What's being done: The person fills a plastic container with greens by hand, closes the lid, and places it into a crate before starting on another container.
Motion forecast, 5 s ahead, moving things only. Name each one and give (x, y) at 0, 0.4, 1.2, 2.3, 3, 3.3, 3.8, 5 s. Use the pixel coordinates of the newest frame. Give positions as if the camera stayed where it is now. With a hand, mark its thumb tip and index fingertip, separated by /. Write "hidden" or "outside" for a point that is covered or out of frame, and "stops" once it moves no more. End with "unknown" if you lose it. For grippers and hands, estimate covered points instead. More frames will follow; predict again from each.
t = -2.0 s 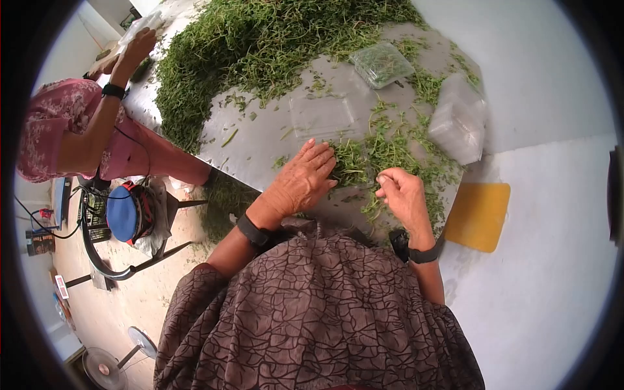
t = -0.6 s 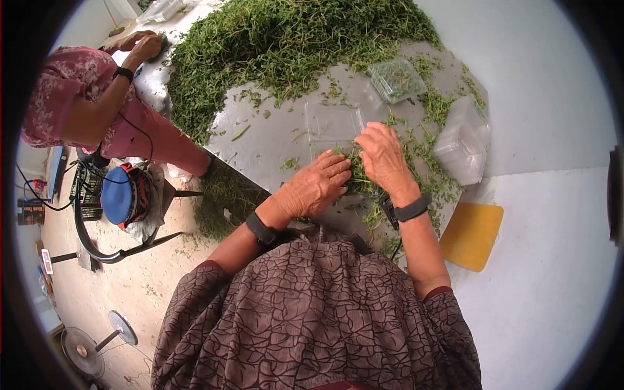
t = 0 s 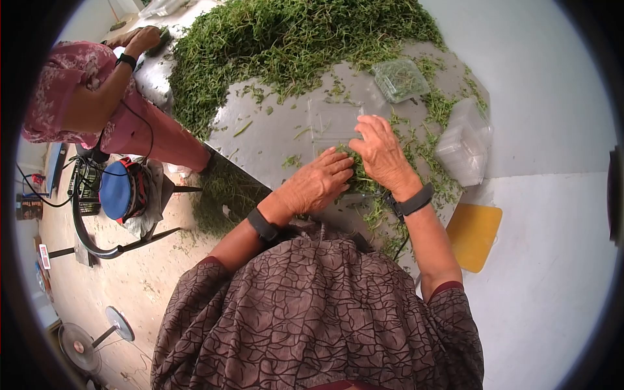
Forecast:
small bunch of leafy greens: hidden hidden hidden hidden hidden hidden (444, 105) (427, 115)
left hand: (344, 188)/(352, 170) (342, 187)/(350, 170) (322, 154)/(335, 137) (307, 153)/(315, 141) (334, 204)/(337, 188) (308, 160)/(312, 146) (299, 152)/(304, 139) (303, 151)/(305, 142)
right hand: (365, 146)/(362, 147) (365, 150)/(363, 152) (423, 196)/(422, 190) (418, 259)/(419, 254) (401, 215)/(404, 207) (420, 190)/(424, 180) (425, 132)/(435, 123) (424, 136)/(429, 139)

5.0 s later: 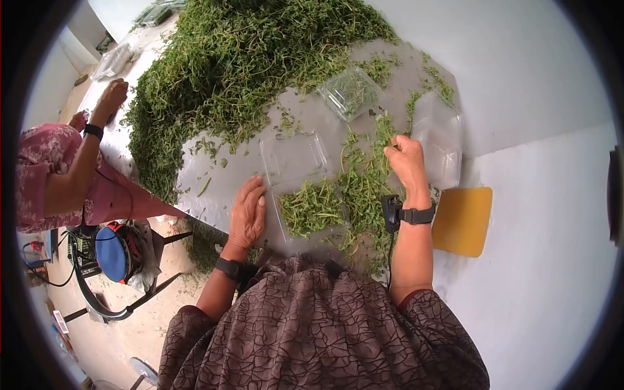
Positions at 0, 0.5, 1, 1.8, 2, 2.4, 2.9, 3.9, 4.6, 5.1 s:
small bunch of leafy greens: (384, 129) (383, 170) (383, 181) (323, 216) (329, 215) hidden hidden hidden hidden hidden
left hand: (262, 199)/(264, 189) (262, 200)/(264, 192) (263, 201)/(264, 193) (280, 234)/(287, 213) (309, 236)/(313, 210) (310, 226)/(308, 199) (310, 234)/(315, 209) (312, 235)/(313, 210) (283, 239)/(282, 211) (312, 228)/(315, 201)
right hand: (386, 150)/(392, 152) (391, 183)/(390, 178) (396, 196)/(392, 186) (350, 227)/(348, 212) (356, 226)/(355, 214) (364, 221)/(365, 207) (349, 204)/(349, 197) (380, 193)/(379, 190) (354, 204)/(353, 191) (345, 218)/(340, 202)

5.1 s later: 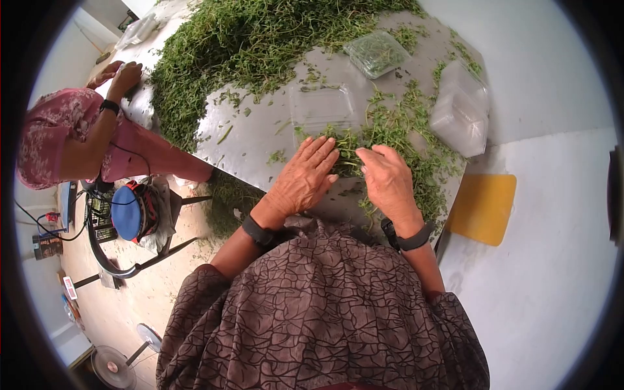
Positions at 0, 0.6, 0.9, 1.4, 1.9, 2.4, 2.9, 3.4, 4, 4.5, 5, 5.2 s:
green sprig: hidden hidden (405, 132) (393, 135) hidden hidden hidden hidden hidden hidden hidden hidden
left hand: (332, 176)/(337, 149) (332, 174)/(334, 148) (315, 175)/(314, 155) (299, 175)/(300, 157) (288, 177)/(289, 157) (292, 176)/(294, 156) (286, 178)/(290, 161) (283, 178)/(286, 162) (277, 168)/(281, 152) (276, 159)/(280, 148) stops
right hand: (368, 168)/(363, 150) (401, 144)/(404, 130) (401, 145)/(402, 140) (403, 139)/(405, 132) (375, 135)/(377, 124) (397, 165)/(394, 148) (415, 153)/(414, 148) (373, 145)/(377, 134) (403, 169)/(403, 161) (401, 149)/(403, 144) (417, 148)/(419, 148) (413, 146)/(418, 151)

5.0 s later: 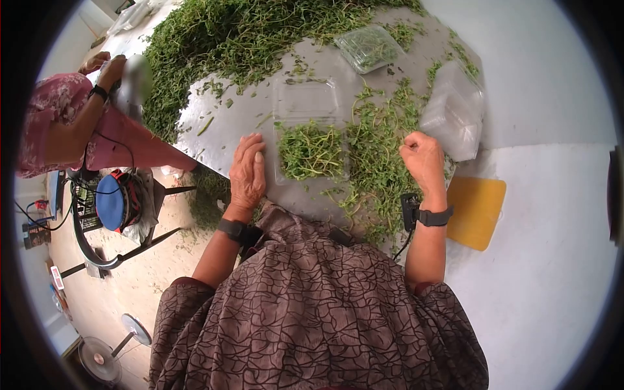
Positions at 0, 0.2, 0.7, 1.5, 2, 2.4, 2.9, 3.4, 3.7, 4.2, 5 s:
long-stemmed green sprig: (392, 142) (387, 147) (330, 161) (332, 161) (333, 158) (330, 157) (324, 163) hidden hidden hidden hidden
left hand: (257, 153)/(262, 144) (258, 153)/(262, 145) (258, 153)/(262, 147) (261, 152)/(269, 132) (300, 190)/(314, 161) (296, 191)/(301, 158) (296, 182)/(304, 151) (296, 183)/(306, 153) (301, 186)/(314, 162) (304, 185)/(312, 164) (266, 161)/(281, 142)
right hand: (405, 149)/(407, 149) (400, 146)/(405, 153) (352, 143)/(353, 146) (354, 161)/(355, 157) (351, 163)/(353, 162) (348, 163)/(349, 160) (347, 173)/(346, 163) (372, 172)/(370, 157) (357, 176)/(356, 161) (347, 174)/(349, 159) (330, 179)/(337, 168)

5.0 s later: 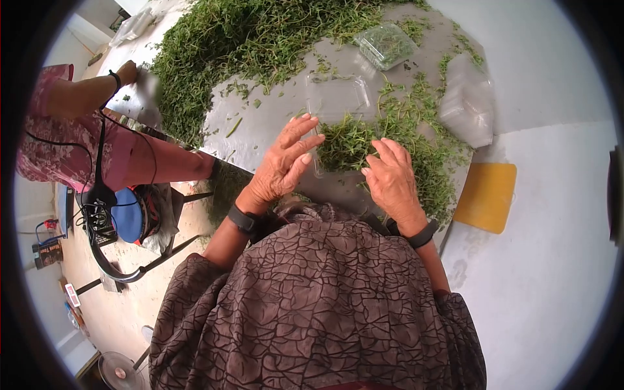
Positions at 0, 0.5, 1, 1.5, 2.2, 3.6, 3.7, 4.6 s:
left hand: (311, 156)/(321, 138) (339, 188)/(348, 158) (333, 185)/(339, 163) (348, 171)/(349, 137) (350, 166)/(353, 142) (298, 150)/(302, 133) stops
right hand: (367, 171)/(372, 160) (366, 173)/(370, 156) (361, 174)/(366, 158) (356, 162)/(364, 138) (363, 157)/(366, 140) (410, 166)/(417, 149) (401, 165)/(408, 146) (407, 125)/(401, 122)

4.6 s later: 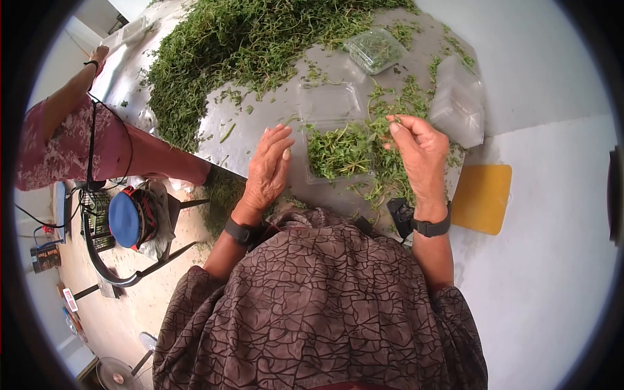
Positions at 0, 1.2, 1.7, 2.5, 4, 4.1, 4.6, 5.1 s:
pale-stemmed green sprig: hidden hidden hidden hidden (376, 201) (379, 197) (367, 168) hidden
left hand: (287, 152)/(292, 140) (332, 146)/(331, 137) (290, 144)/(293, 137) (279, 156)/(280, 151) (328, 150)/(331, 144) (328, 150)/(328, 146) (301, 155)/(307, 139) (294, 172)/(301, 150)
right hand: (393, 126)/(388, 123) (418, 176)/(420, 177) (415, 182)/(418, 186) (432, 173)/(432, 168) (389, 204)/(393, 209) (395, 199)/(398, 204) (387, 159)/(390, 161) (368, 173)/(366, 152)

